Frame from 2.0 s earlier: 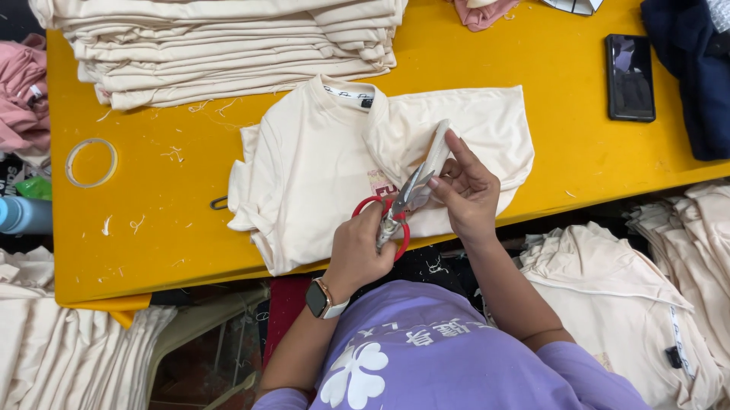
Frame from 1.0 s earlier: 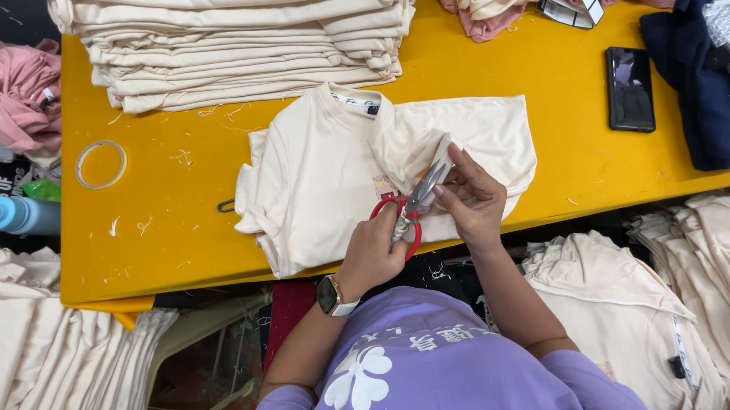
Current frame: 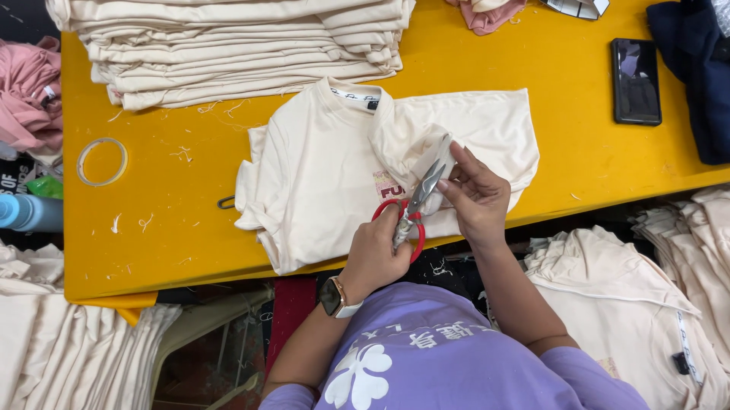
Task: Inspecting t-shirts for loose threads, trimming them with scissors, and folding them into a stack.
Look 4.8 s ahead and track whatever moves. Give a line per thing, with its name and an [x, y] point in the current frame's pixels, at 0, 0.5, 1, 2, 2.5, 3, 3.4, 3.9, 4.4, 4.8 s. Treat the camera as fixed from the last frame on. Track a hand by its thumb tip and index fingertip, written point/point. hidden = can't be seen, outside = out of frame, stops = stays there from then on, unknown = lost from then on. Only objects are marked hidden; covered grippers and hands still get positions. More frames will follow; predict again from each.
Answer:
red-handled scissors: [409, 212] [411, 206] [412, 204] [405, 196] [419, 180] [412, 168] [535, 117] [425, 136] [347, 172] [389, 182]
cream t-shirt with FUBU print: [378, 172] [377, 172] [376, 172] [378, 169] [377, 166] [378, 169] [374, 167] [400, 153] [394, 150] [397, 144]
left hand: [404, 243]/[405, 222] [404, 239]/[409, 218] [406, 235]/[411, 214] [420, 201]/[414, 188] [412, 187]/[411, 180] [419, 184]/[419, 173] [526, 146]/[528, 111] [444, 162]/[435, 135] [386, 176]/[369, 160] [395, 181]/[398, 173]
right hand: [438, 184]/[457, 146] [434, 186]/[456, 144] [432, 188]/[453, 143] [437, 184]/[452, 132] [439, 176]/[444, 135] [423, 193]/[430, 158] [448, 174]/[455, 149] [459, 159]/[472, 122] [420, 174]/[425, 140] [413, 180]/[420, 145]

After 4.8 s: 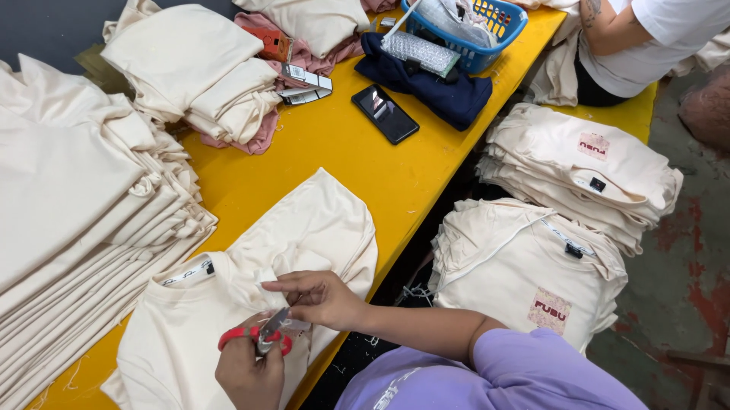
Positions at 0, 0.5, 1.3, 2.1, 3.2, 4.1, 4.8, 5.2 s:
red-handled scissors: [265, 335] [256, 345] [238, 351] [260, 300] [223, 324] [247, 349] outside outside
cream t-shirt with FUBU print: [245, 302] [245, 302] [242, 311] [239, 326] [240, 329] [241, 322] [241, 326] [294, 270]
left hand: [269, 329]/[266, 321] [280, 333]/[267, 325] [269, 337]/[255, 325] [265, 315]/[255, 311] [262, 318]/[242, 317] [232, 388]/[230, 352] outside outside
right hand: [283, 316]/[265, 287] [284, 322]/[262, 294] [283, 320]/[266, 290] [288, 307]/[273, 276] [286, 309]/[268, 276] [289, 308]/[270, 271] [292, 292]/[260, 288] [379, 185]/[379, 178]

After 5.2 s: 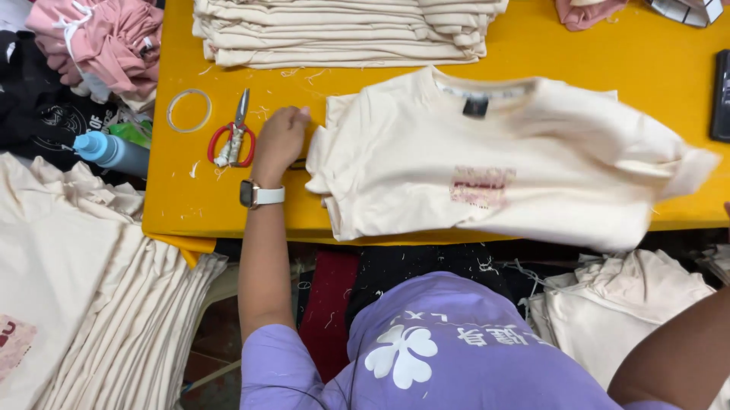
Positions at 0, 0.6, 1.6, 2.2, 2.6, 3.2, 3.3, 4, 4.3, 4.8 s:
cream t-shirt with FUBU print: [485, 159] [456, 165] [491, 162] stops
left hand: [307, 111]/[298, 132] [280, 91]/[261, 89] [445, 132]/[445, 120] [448, 205]/[441, 194] [452, 205]/[449, 204] [413, 234]/[413, 225] [403, 231]/[400, 230] [390, 204]/[381, 167] [396, 203]/[386, 166] [439, 229]/[439, 196]
right hand: [659, 162]/[671, 155] [345, 177]/[364, 102] [479, 237]/[469, 230] [477, 187]/[475, 186] [456, 251]/[468, 242] [508, 213]/[511, 194] [508, 214]/[508, 200] [560, 190]/[541, 173] [553, 185]/[525, 168] [573, 190]/[537, 160]

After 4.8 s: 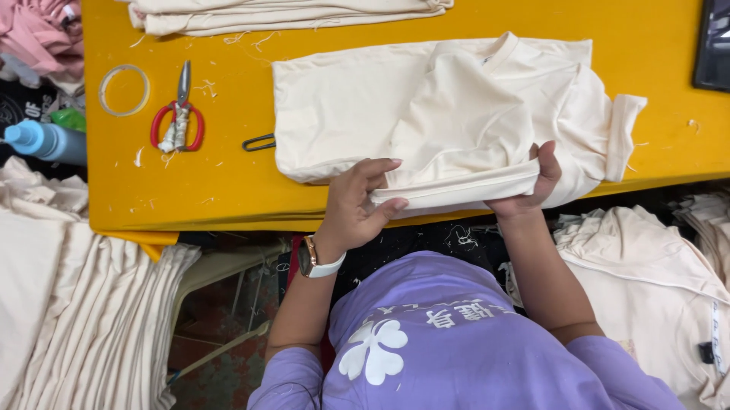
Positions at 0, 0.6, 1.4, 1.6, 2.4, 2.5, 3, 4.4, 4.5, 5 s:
red-handled scissors: [180, 110] [180, 110] [175, 100] [180, 108] [382, 127] [400, 136] [422, 138] [408, 118] [394, 102] [337, 129]
cream t-shirt with FUBU print: [456, 123] [469, 130] [461, 120] [464, 120] [474, 125] [478, 124] [475, 129] [474, 120] stops
left hand: [403, 201]/[399, 164] [459, 220]/[482, 206] [200, 113]/[157, 114] [199, 130]/[165, 120] [377, 149]/[377, 125] [385, 154]/[385, 135] [398, 152]/[404, 127] [399, 135]/[397, 106] [402, 119]/[392, 93] [300, 152]/[321, 115]
right hand: [550, 148]/[513, 117] [511, 77]/[491, 95] [459, 119]/[484, 73] [432, 124]/[454, 76] [419, 144]/[433, 105] [418, 147]/[432, 108] [414, 147]/[425, 113] [411, 134]/[420, 90] [414, 133]/[422, 89] [413, 134]/[422, 83]

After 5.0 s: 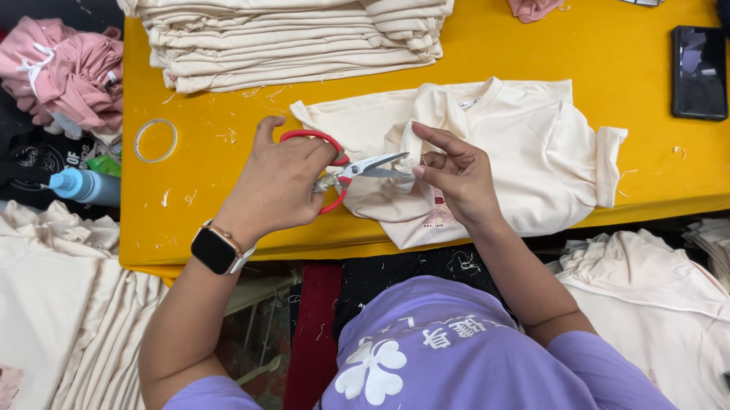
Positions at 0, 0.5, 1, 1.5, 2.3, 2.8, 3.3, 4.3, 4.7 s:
red-handled scissors: [344, 172] [349, 158] [356, 129] [377, 144] [352, 176] [373, 154] [390, 165] [393, 196] [400, 195]
left hand: [312, 192]/[331, 159] [332, 183]/[333, 165] [390, 150]/[374, 133] [395, 168]/[388, 147] [319, 195]/[336, 172] [401, 183]/[387, 153] [398, 180]/[387, 170] [387, 223]/[384, 197] [392, 221]/[394, 193]
right hand: [414, 172]/[420, 128] [414, 170]/[419, 125] [412, 171]/[419, 128] [410, 174]/[418, 133] [413, 172]/[423, 130] [441, 152]/[440, 129] [419, 174]/[424, 167] [425, 166]/[448, 122] [423, 168]/[448, 124]

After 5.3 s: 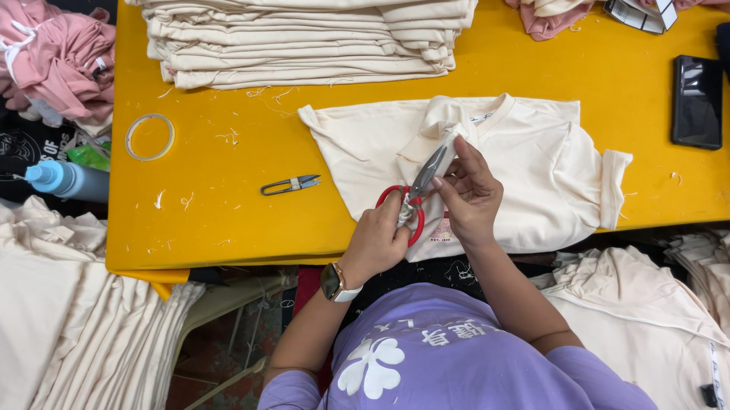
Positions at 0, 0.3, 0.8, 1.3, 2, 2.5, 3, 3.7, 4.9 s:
red-handled scissors: [411, 200] [413, 197] [413, 203] [409, 206] [410, 209] [411, 207] [410, 209] [418, 203] [196, 155]
cream t-shirt with FUBU print: [474, 173] [474, 172] [474, 171] [474, 173] [475, 173] [475, 174] [476, 172] [476, 172] [455, 162]
left hand: [401, 229]/[406, 203] [410, 225]/[409, 202] [404, 231]/[409, 206] [405, 233]/[405, 206] [401, 236]/[403, 210] [404, 233]/[406, 208] [400, 238]/[403, 212] [411, 232]/[414, 206] [197, 157]/[188, 161]
right hand: [431, 181]/[460, 139] [430, 183]/[458, 142] [451, 171]/[463, 147] [443, 175]/[466, 135] [445, 175]/[472, 136] [444, 176]/[472, 137] [443, 176]/[470, 139] [447, 173]/[466, 143] [594, 210]/[600, 239]

